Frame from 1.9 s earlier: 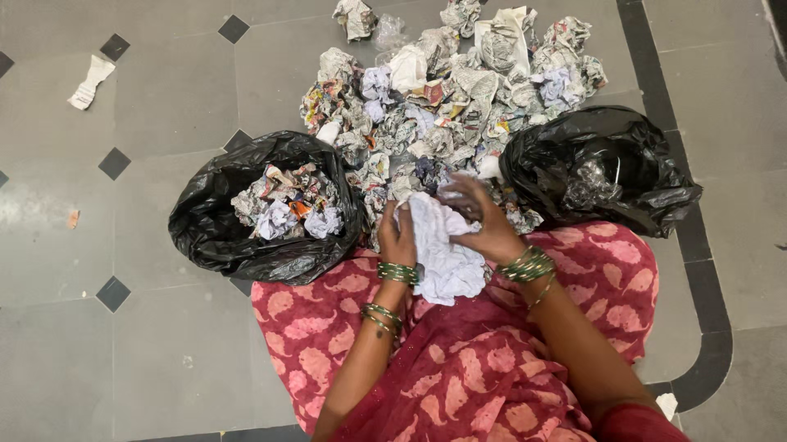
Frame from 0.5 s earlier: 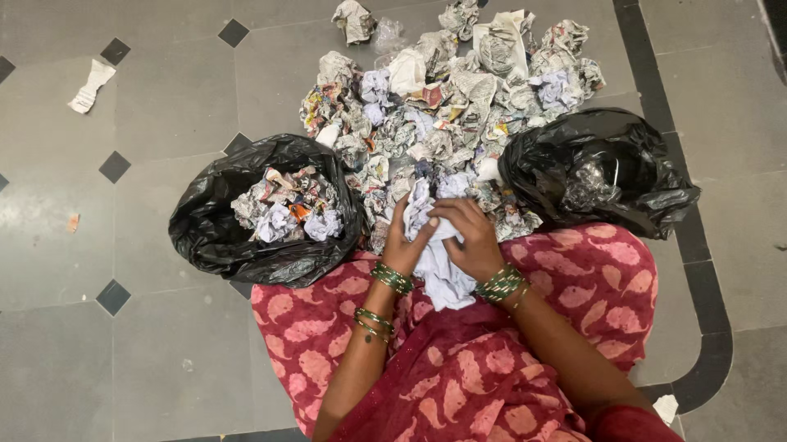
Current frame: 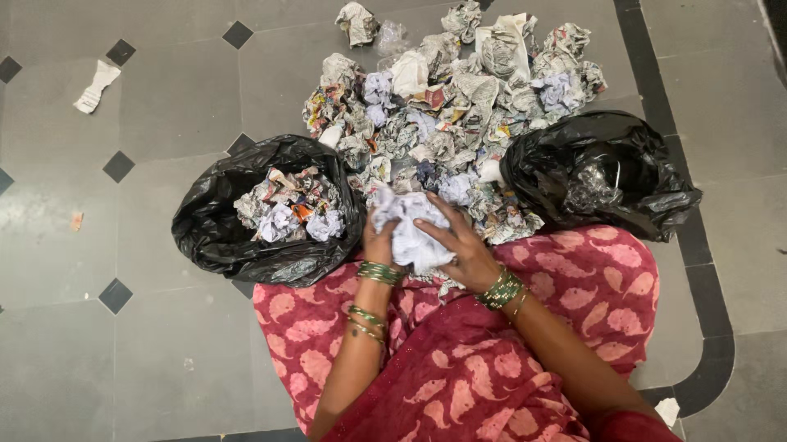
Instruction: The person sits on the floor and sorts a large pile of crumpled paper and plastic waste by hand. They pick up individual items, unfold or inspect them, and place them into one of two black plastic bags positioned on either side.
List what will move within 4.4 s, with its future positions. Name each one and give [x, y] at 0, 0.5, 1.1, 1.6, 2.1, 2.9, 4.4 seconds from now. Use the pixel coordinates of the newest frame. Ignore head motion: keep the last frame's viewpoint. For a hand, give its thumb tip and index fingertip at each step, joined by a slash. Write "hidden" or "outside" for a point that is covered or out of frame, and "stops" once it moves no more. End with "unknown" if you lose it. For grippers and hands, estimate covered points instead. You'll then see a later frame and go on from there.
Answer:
pale lavender-white paper sheet: [413, 230] [439, 218] [419, 226] [442, 235] [424, 239] [404, 236] [294, 197]
left hand: [399, 219]/[388, 199] [443, 227]/[424, 204] [407, 218]/[413, 209] [416, 217]/[438, 204] [407, 220]/[419, 195] [378, 215]/[393, 197] [295, 192]/[290, 182]
right hand: [431, 264]/[418, 222] [447, 219]/[434, 189] [411, 252]/[404, 213] [443, 205]/[436, 216] [429, 212]/[417, 179] [396, 239]/[388, 215] [406, 253]/[391, 241]

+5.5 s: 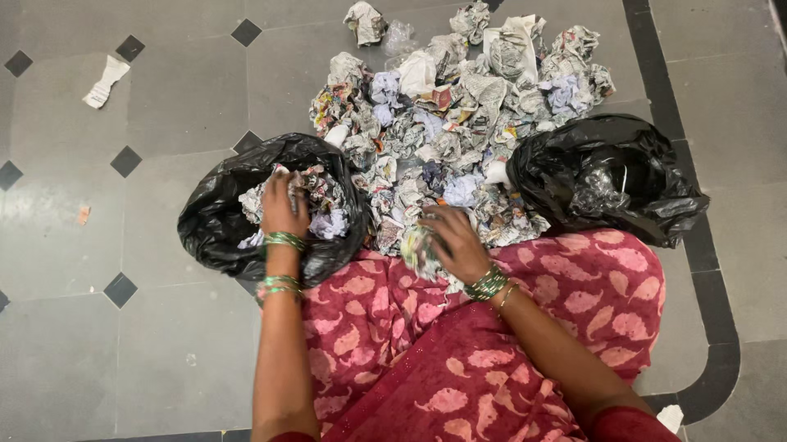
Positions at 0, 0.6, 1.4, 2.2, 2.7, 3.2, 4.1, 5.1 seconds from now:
newspaper piece with photo and green print: [421, 247] [432, 233] [441, 217] [438, 218] [442, 212] [463, 219] [452, 205] [451, 192]
left hand: [300, 196]/[291, 174] [430, 224]/[425, 200] [434, 224]/[422, 196] [412, 207]/[403, 196] [382, 206]/[404, 195] [439, 238]/[436, 220] [388, 200]/[389, 195] [424, 202]/[419, 188]
right hand: [428, 237]/[421, 220] [450, 227]/[443, 212] [457, 223]/[458, 199] [468, 212]/[465, 211] [495, 198]/[487, 192] [498, 195]/[496, 190] [521, 165]/[516, 168] [493, 155]/[486, 142]

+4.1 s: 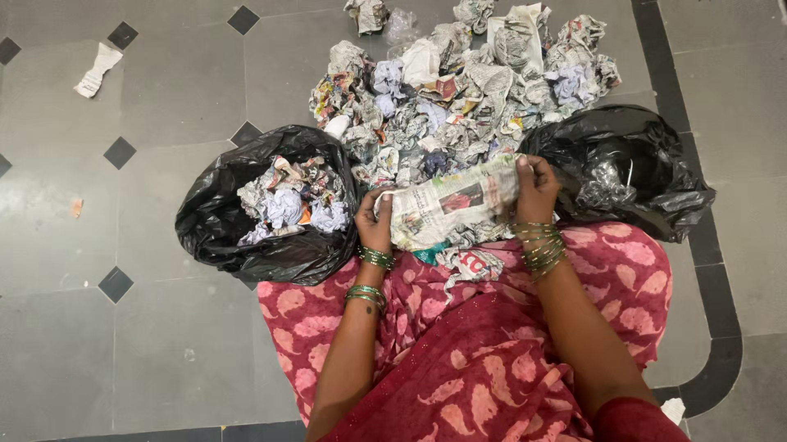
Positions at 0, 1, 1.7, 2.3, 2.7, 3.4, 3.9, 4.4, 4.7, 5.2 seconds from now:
newspaper piece with photo and green print: [453, 203] [452, 190] [450, 206] [429, 204] [448, 224] [435, 218] [441, 216] [436, 220] [454, 220] [424, 215]
left hand: [388, 198]/[389, 192] [425, 200]/[420, 186] [407, 192]/[413, 202] [378, 197]/[376, 184] [406, 203]/[427, 208] [415, 205]/[440, 212] [439, 220]/[432, 192] [425, 207]/[437, 215] [429, 209]/[454, 217] [412, 210]/[450, 199]
right hand: [523, 162]/[518, 165] [495, 152]/[488, 139] [483, 182]/[478, 189] [467, 209]/[468, 175] [493, 202]/[489, 206] [432, 236]/[432, 199] [450, 229]/[441, 196] [435, 227]/[427, 204] [457, 206]/[448, 206] [434, 219]/[422, 193]

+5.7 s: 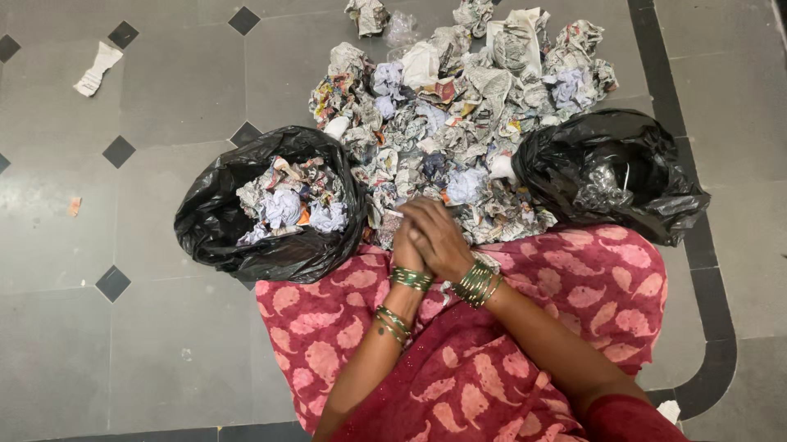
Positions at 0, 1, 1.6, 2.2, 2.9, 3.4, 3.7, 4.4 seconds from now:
newspaper piece with photo and green print: [384, 202] [313, 178] [303, 217] stops
clear plastic wrapper: hidden hidden hidden [378, 171] [421, 169] [429, 207] [432, 211] [436, 219]
left hand: [406, 214]/[430, 215] [323, 185]/[309, 165] [389, 207]/[386, 187] [389, 203]/[388, 192] [393, 194]/[386, 174] [428, 217]/[427, 203] [437, 220]/[433, 206] [432, 218]/[437, 207]
right hand: [413, 230]/[400, 205] [423, 218]/[414, 199] [396, 170]/[382, 157] [387, 169]/[381, 159] [449, 193]/[447, 181] [430, 232]/[432, 186] [443, 220]/[439, 194] [437, 218]/[428, 206]

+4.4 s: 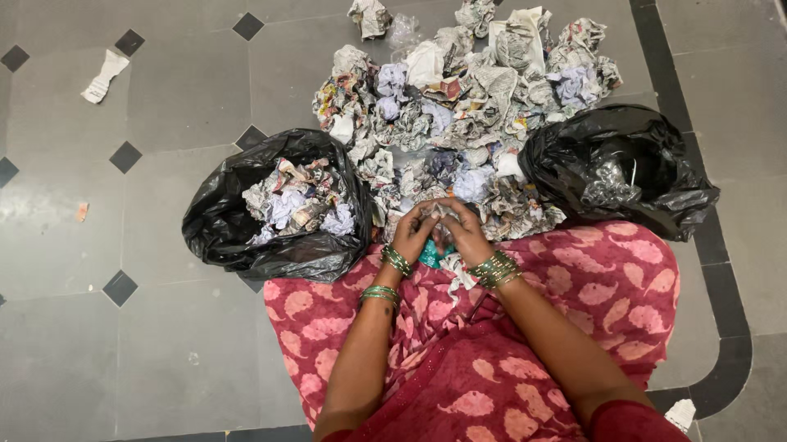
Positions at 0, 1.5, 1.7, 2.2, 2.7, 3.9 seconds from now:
clear plastic wrapper: [439, 217] [445, 216] [441, 213] [441, 217] [442, 219] [575, 157]
left hand: [435, 216]/[440, 205] [447, 227]/[451, 216] [436, 217]/[442, 210] [428, 210]/[444, 206] [434, 224]/[438, 211] [442, 225]/[441, 210]
right hand: [440, 216]/[431, 204] [450, 208]/[444, 204] [446, 214]/[438, 201] [454, 213]/[443, 207] [451, 221]/[434, 210] [577, 154]/[581, 140]

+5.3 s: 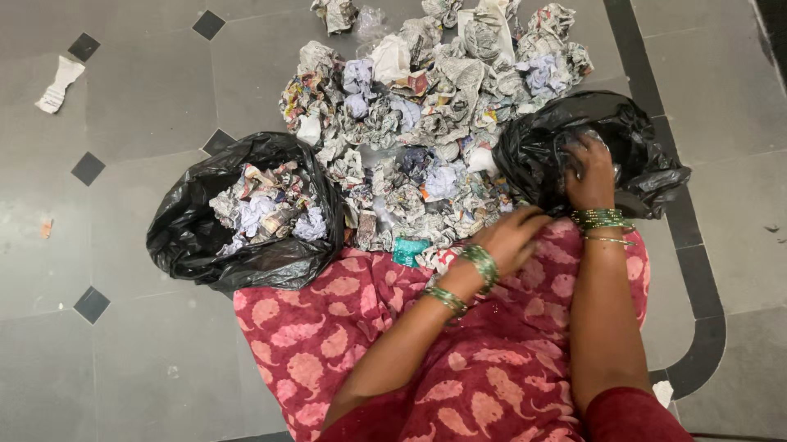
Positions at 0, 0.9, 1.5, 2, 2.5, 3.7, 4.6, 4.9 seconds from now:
teal plastic wrapper: [411, 252] [417, 251] [408, 249] [420, 222] [404, 218] [424, 215] [412, 223] [412, 227]
paper scrap with large red letters: [443, 259] [443, 259] [432, 240] [440, 234] [435, 233] [443, 264] stops
left hand: [532, 245]/[546, 217] [436, 276]/[433, 222] [410, 219]/[410, 211] [427, 231]/[422, 208] [407, 218]/[403, 198] [411, 212]/[412, 200] [410, 216]/[410, 204] [413, 218]/[413, 207]
right hand: [569, 168]/[564, 147] [582, 161]/[576, 142] [446, 216]/[444, 185] [431, 227]/[427, 198] [422, 226]/[427, 196] [438, 225]/[445, 213] [420, 230]/[420, 216] [421, 229]/[417, 206]

